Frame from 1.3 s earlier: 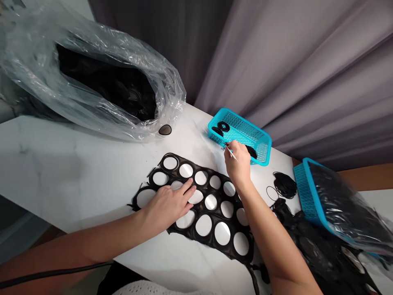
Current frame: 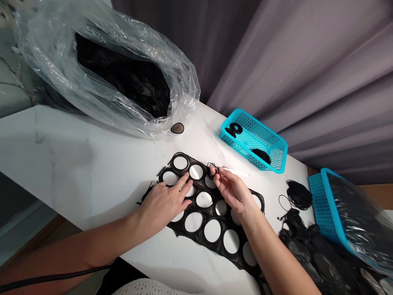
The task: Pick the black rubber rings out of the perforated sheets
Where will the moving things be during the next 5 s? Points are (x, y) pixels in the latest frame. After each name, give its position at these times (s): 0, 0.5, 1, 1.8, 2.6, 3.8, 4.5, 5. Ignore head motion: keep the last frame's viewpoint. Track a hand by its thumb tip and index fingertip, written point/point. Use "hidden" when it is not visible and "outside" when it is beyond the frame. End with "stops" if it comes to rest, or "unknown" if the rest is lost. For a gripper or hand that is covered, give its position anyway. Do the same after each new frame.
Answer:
slim metal picking tool: (234, 172) (221, 174) (216, 181) (223, 171) (202, 163) (214, 195) (210, 213) (226, 166)
bunch of thin black rubber rings: (212, 170) (203, 170) (201, 169) (201, 169) (186, 163) (191, 189) (194, 186) (199, 170)
left hand: (185, 198)/(189, 182) (185, 196)/(190, 181) (186, 197)/(191, 182) (184, 196)/(189, 180) (179, 195)/(183, 180) (176, 214)/(181, 201) (174, 215)/(182, 202) (172, 216)/(179, 203)
right hand: (220, 169)/(225, 171) (200, 178)/(204, 181) (198, 179)/(200, 184) (199, 173)/(203, 177) (184, 169)/(185, 171) (190, 197)/(196, 204) (199, 191)/(196, 195) (201, 169)/(210, 175)

